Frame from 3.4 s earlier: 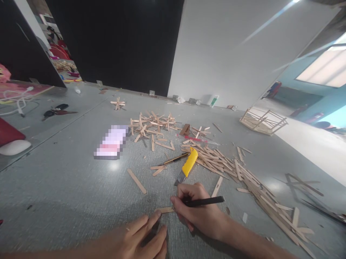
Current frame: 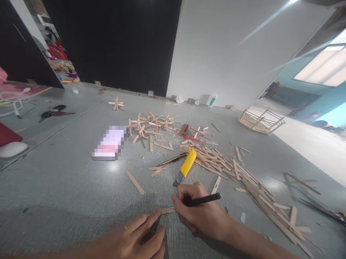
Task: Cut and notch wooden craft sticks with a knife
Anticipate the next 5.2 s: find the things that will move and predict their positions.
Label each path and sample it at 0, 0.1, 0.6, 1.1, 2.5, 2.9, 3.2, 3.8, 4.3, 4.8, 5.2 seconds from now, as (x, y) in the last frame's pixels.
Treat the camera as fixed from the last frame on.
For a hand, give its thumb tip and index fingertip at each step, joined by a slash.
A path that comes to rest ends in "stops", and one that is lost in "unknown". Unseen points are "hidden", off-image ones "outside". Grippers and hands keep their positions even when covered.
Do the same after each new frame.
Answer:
black pen: (199, 201) (199, 201) (200, 204) (201, 197) (193, 210) (193, 209) (192, 208) (192, 208) (197, 199) (207, 181) (204, 190)
pen-marked wooden craft stick: (167, 211) (167, 211) (166, 210) (167, 215) (162, 209) (159, 210) (159, 212) (159, 213) (161, 212) (170, 208) (169, 209)
left hand: (156, 241)/(163, 246) (155, 242)/(162, 246) (156, 242)/(162, 245) (157, 239)/(170, 240) (158, 209)/(154, 216) (144, 215)/(152, 215) (144, 214)/(151, 212) (145, 213)/(152, 211) (145, 214)/(151, 213) (155, 225)/(163, 224) (156, 214)/(160, 217)
right hand: (170, 199)/(187, 211) (170, 199)/(187, 211) (167, 202)/(184, 213) (169, 196)/(185, 206) (160, 207)/(176, 215) (160, 209)/(176, 216) (159, 210)/(176, 215) (159, 211)/(175, 217) (166, 201)/(181, 208) (182, 172)/(190, 188) (175, 186)/(186, 198)

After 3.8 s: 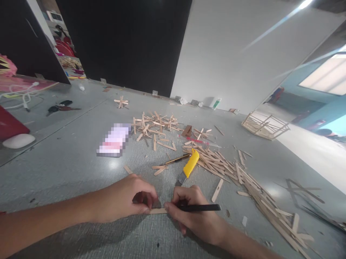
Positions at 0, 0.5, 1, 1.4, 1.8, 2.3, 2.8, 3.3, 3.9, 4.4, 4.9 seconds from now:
black pen: (195, 208) (201, 199) (211, 182) (208, 191) (202, 202) (203, 200) stops
pen-marked wooden craft stick: (162, 211) (164, 210) (173, 207) (172, 208) (169, 207) (169, 204) stops
left hand: (147, 210)/(154, 209) (148, 211)/(154, 210) (158, 222)/(165, 222) (159, 212)/(162, 215) (157, 208)/(166, 211) (155, 205)/(164, 206) (153, 207)/(166, 206) (154, 206)/(166, 205) (154, 208)/(169, 205) stops
right hand: (162, 209)/(177, 216) (170, 199)/(183, 207) (186, 172)/(193, 188) (178, 185)/(189, 198) (172, 199)/(186, 207) (174, 195)/(187, 206) (174, 195)/(187, 207) (172, 197)/(187, 208) (173, 194)/(188, 207) stops

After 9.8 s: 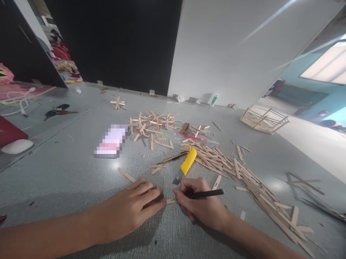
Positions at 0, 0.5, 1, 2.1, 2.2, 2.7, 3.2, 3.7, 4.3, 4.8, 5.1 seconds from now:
black pen: (200, 194) (201, 195) (201, 194) (202, 193) (202, 193) (197, 195) (195, 196) (197, 193) (200, 188) (206, 179) (206, 178)
left hand: (153, 207)/(165, 204) (152, 206)/(165, 203) (152, 207)/(166, 204) (153, 207)/(166, 204) (153, 207)/(166, 204) (153, 208)/(167, 203) (154, 208)/(166, 203) (154, 207)/(166, 203) (152, 205)/(166, 202) (137, 195)/(160, 185) (140, 195)/(161, 188)
right hand: (173, 190)/(187, 201) (174, 191)/(189, 202) (174, 192)/(188, 202) (174, 192)/(189, 202) (174, 193)/(190, 202) (170, 193)/(185, 203) (170, 193)/(186, 203) (175, 192)/(188, 201) (174, 188)/(188, 198) (182, 174)/(190, 187) (183, 173)/(190, 186)

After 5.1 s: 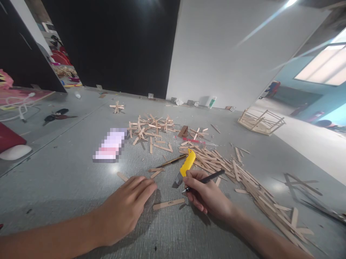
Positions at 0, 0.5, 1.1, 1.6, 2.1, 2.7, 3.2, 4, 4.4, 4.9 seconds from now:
black pen: (204, 181) (205, 182) (205, 189) (215, 171) stops
yellow utility knife: (185, 168) (185, 168) (185, 168) (185, 168) (184, 165) (193, 179) (210, 164) (217, 176) (210, 193) (206, 202)
pen-marked wooden craft stick: (169, 204) (168, 201) (167, 214) (162, 216) (164, 207) (165, 199) (165, 199) (163, 197) (166, 199) (166, 199)
plain wooden craft stick: (124, 178) (124, 178) (124, 178) (124, 178) (124, 178) (124, 178) (125, 176) (118, 185) stops
left hand: (139, 199)/(160, 192) (148, 213)/(166, 213) (159, 222)/(167, 221) (155, 216)/(165, 212) (155, 221)/(166, 210) (143, 215)/(157, 211) (137, 209)/(155, 189) (159, 255)/(174, 209) (156, 253)/(174, 210) (154, 254)/(174, 210)
right hand: (182, 177)/(190, 189) (181, 178)/(189, 189) (182, 180)/(182, 180) (226, 166)/(210, 157) (202, 164)/(190, 160) (201, 183)/(201, 184) (208, 162)/(208, 153) (200, 178)/(201, 176) (181, 188)/(185, 192) (176, 196)/(180, 197)

